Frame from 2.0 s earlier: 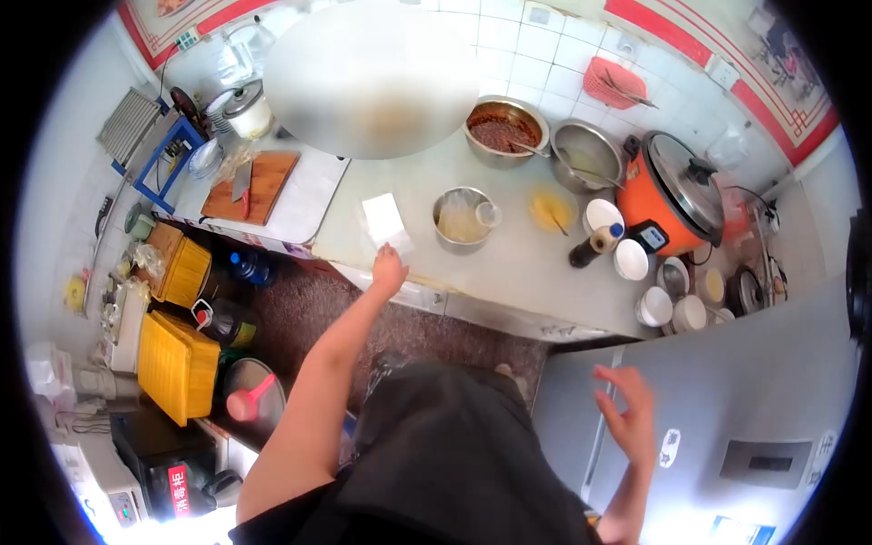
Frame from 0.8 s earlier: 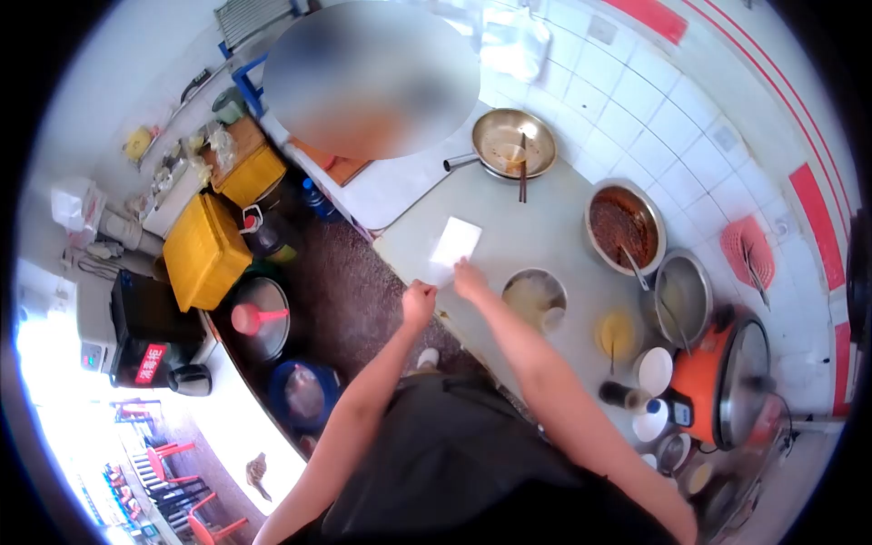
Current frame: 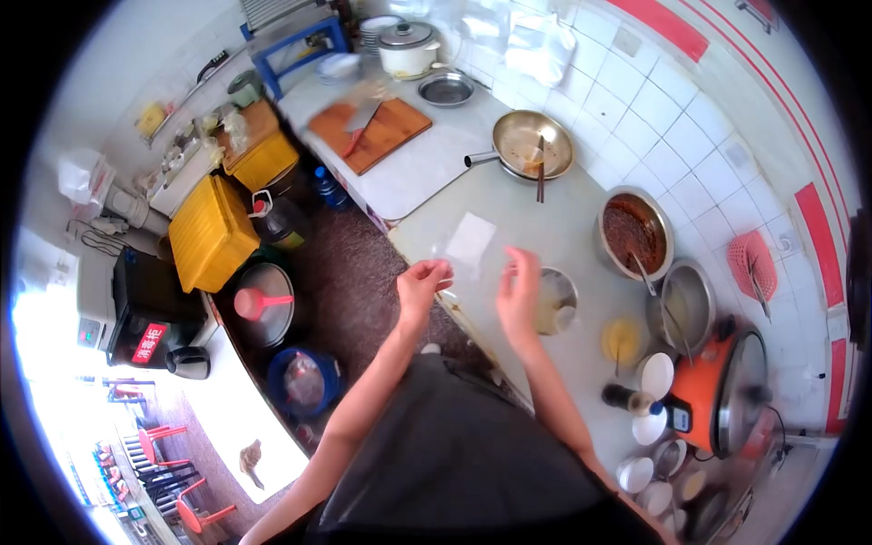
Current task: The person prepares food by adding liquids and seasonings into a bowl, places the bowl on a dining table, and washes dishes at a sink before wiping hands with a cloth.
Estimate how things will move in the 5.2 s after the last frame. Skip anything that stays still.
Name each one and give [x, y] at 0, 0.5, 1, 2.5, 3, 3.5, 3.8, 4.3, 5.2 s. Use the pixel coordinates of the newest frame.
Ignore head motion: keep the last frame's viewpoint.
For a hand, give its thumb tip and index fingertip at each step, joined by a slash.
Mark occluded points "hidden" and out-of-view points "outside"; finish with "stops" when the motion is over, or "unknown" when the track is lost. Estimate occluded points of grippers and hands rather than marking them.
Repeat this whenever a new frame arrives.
translucent plastic funnel: [565, 319] hidden hidden [575, 313] [554, 309] [590, 318] [625, 333] [654, 319] [662, 311]
long steel ladle: [677, 326] [677, 326] [677, 326] [677, 326] [677, 326] [683, 322] [677, 310] [689, 328] [711, 337]
small clear plastic bag: [451, 271] [515, 306] [511, 310] [525, 300] [547, 317] [586, 328] [623, 344] [646, 328] [652, 321]
left hand: [444, 266]/[446, 264] [520, 295]/[510, 296] [508, 306]/[492, 304] [514, 314]/[516, 280] [555, 332]/[563, 299] [601, 343]/[603, 314] [629, 353]/[638, 326] [644, 339]/[647, 315] [653, 332]/[654, 307]
right hand: [504, 272]/[510, 253] [518, 308]/[520, 300] [523, 310]/[524, 311] [563, 323]/[585, 302] [623, 338]/[644, 321] [698, 347]/[698, 345] [687, 313]/[684, 314] [697, 333]/[693, 330] [704, 366]/[710, 358]

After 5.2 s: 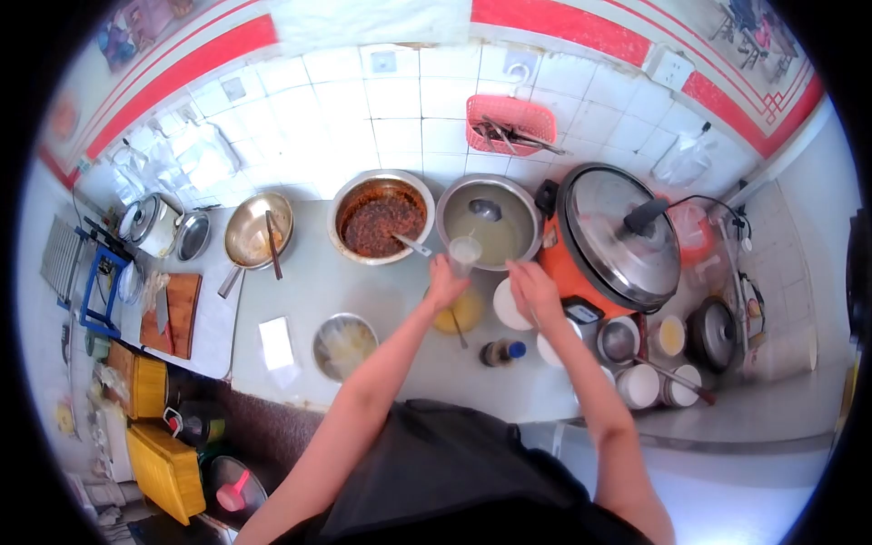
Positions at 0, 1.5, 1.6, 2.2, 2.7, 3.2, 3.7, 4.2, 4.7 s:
translucent plastic funnel: [465, 251] [469, 265] [469, 267] [480, 299] [495, 292] [459, 282] [420, 320] [426, 358] [412, 359]
long steel ladle: [501, 243] [504, 284] [518, 281] [545, 323] [547, 309] [507, 248] [491, 245] stops
dark sauce bottle with blue cap: [500, 353] [500, 353] [500, 353] [500, 353] [500, 353] [500, 353] [501, 354] [481, 363] [504, 355]
small clear plastic bag: [458, 271] [461, 284] [462, 287] [469, 314] [481, 308] [452, 302] [416, 339] [410, 365] [403, 367]
left hand: [467, 280]/[448, 259] [468, 295]/[450, 272] [470, 298]/[452, 275] [471, 323]/[459, 297] [483, 318]/[474, 292] [460, 310]/[444, 282] [423, 353]/[408, 324] [408, 380]/[400, 353] [408, 382]/[396, 352]
right hand: [516, 279]/[512, 267] [518, 326]/[515, 313] [529, 332]/[527, 320] [560, 336]/[552, 331] [571, 335]/[563, 327] [511, 255]/[511, 248] [488, 362]/[513, 337] [496, 367]/[481, 346] [485, 358]/[509, 341]

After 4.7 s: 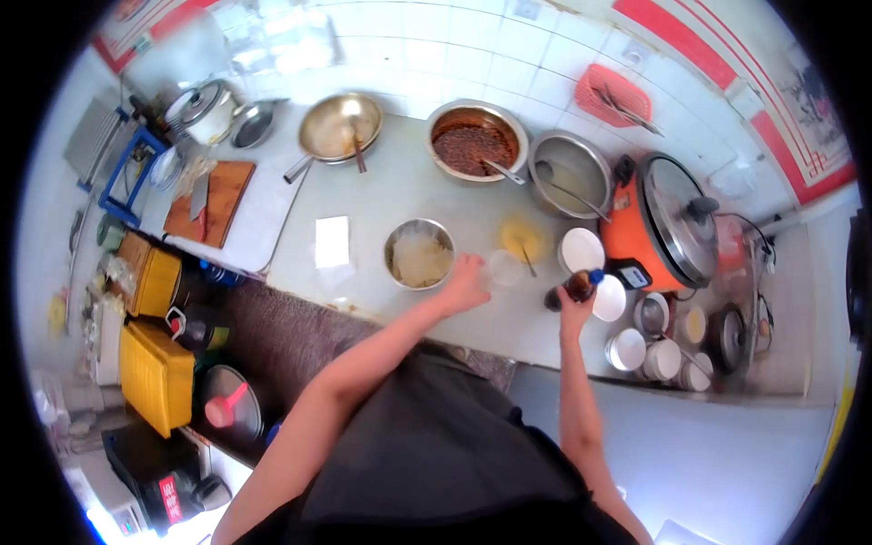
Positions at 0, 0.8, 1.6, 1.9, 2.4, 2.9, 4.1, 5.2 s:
translucent plastic funnel: [501, 268] [491, 219] [428, 225] [437, 218] stops
small clear plastic bag: [484, 278] [425, 250] [414, 259] hidden hidden hidden hidden hidden
small clear plastic bag: hidden hidden hidden hidden hidden [334, 267] [386, 294] [361, 292]
left hand: [486, 293]/[480, 262] [437, 250]/[435, 227] [415, 275]/[417, 252] [375, 264]/[370, 245] [328, 280]/[320, 261] [336, 282]/[336, 283] [386, 290]/[375, 289] [360, 294]/[354, 300]
right hand: [556, 288]/[578, 279] [499, 243]/[497, 243] [444, 234]/[448, 235] [449, 242]/[451, 240] [487, 285]/[486, 278] [478, 301]/[477, 296] [395, 299]/[394, 291] [370, 309]/[371, 275]

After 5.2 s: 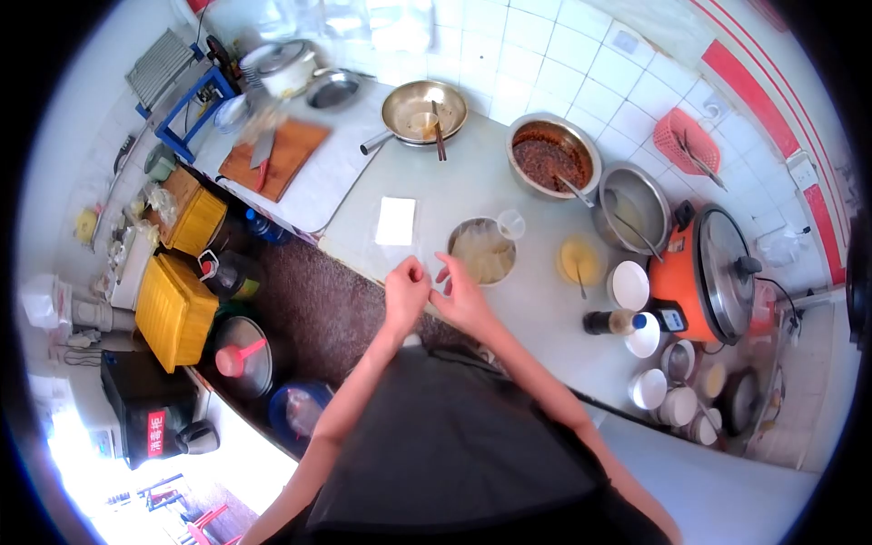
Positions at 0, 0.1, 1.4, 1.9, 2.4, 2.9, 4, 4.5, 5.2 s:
translucent plastic funnel: [511, 225] [511, 225] [554, 209] [591, 233] [609, 233] [614, 228] stops
long steel ladle: [631, 226] [631, 226] [631, 226] [636, 229] [641, 233] [660, 233] [642, 232] [670, 230] [672, 246]
small clear plastic bag: [426, 274] [421, 272] [487, 235] [577, 247] [596, 244] [598, 238] [599, 233] [596, 237] [603, 235]
left hand: [424, 276]/[417, 281] [418, 273]/[412, 280] [479, 250]/[469, 218] [588, 257]/[587, 227] [606, 257]/[604, 229] [597, 253]/[591, 225] [600, 246]/[594, 219] [596, 250]/[588, 224] [605, 247]/[600, 222]
right hand: [432, 292]/[440, 259] [429, 295]/[437, 258] [537, 228]/[545, 188] [658, 262]/[654, 264] [656, 230]/[651, 233] [676, 241]/[669, 237] [654, 233]/[650, 233] [687, 242]/[680, 237] [666, 285]/[672, 273]

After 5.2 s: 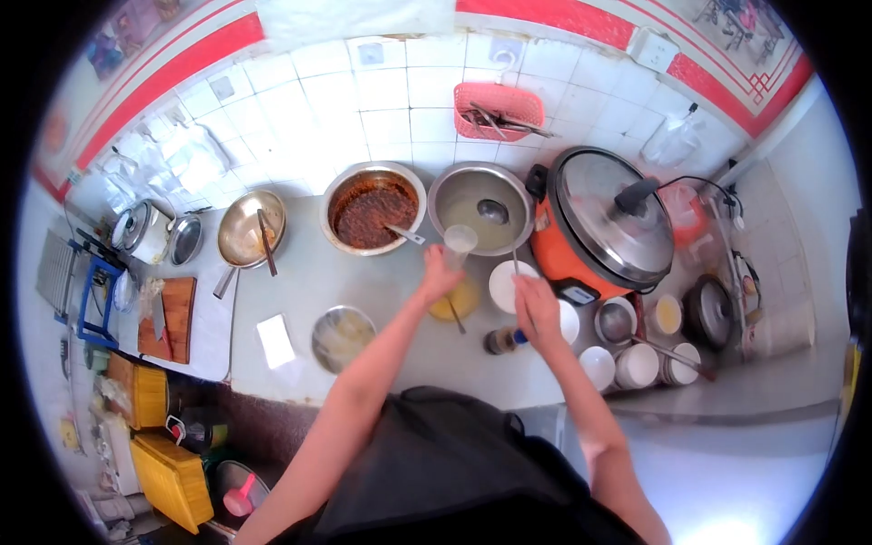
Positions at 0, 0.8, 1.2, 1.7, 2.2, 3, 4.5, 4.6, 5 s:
translucent plastic funnel: [461, 240] [467, 247] [476, 265] [485, 277] [482, 265] [421, 305] [369, 336] [351, 327] [301, 351]
long steel ladle: [511, 245] [510, 242] [536, 307] [551, 300] [520, 285] [488, 234] stops
dark sauce bottle with blue cap: [504, 341] [504, 341] [504, 341] [504, 341] [504, 341] [502, 344] [440, 402] stops
small clear plastic bag: [452, 260] [457, 267] [465, 283] [471, 293] [468, 285] [414, 323] [371, 354] [355, 354] [331, 364]
left hand: [460, 271]/[444, 249] [461, 281]/[446, 260] [472, 294]/[459, 270] [471, 305]/[461, 280] [470, 296]/[459, 271] [423, 336]/[409, 307] [386, 359]/[350, 331] [372, 362]/[333, 334] [360, 388]/[332, 360]
right hand: [520, 294]/[519, 280] [534, 279]/[529, 269] [538, 339]/[537, 328] [571, 320]/[563, 314] [536, 334]/[533, 323] [494, 346]/[518, 323] [375, 365]/[377, 355] [366, 350]/[365, 346] [300, 335]/[302, 335]

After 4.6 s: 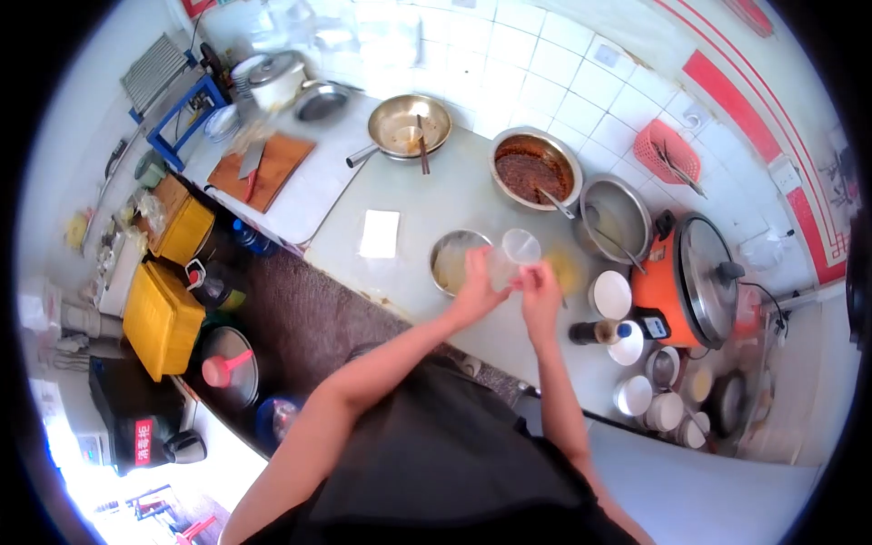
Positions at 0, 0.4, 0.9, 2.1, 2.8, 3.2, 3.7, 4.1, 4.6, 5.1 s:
small steel bowl: [459, 263] [459, 263] [464, 268] [438, 280] [436, 283] [367, 426] outside outside outside outside
translucent plastic funnel: [520, 247] [454, 246] [441, 264] [414, 281] [411, 285] [355, 446] outside outside outside outside
dark sauce bottle with blue cap: [598, 332] [598, 332] [598, 332] [486, 226] [473, 132] hidden hidden hidden hidden hidden
small clear plastic bag: [499, 274] [449, 276] hidden hidden hidden hidden hidden hidden hidden hidden
left hand: [509, 288]/[489, 247] [466, 310]/[449, 273] [460, 308]/[452, 286] [409, 292]/[403, 290] [407, 301]/[405, 300] unknown
right hand: [523, 273]/[523, 269] [462, 231]/[465, 231] [445, 253]/[442, 253] [496, 210]/[508, 205] [483, 118]/[481, 102] unknown

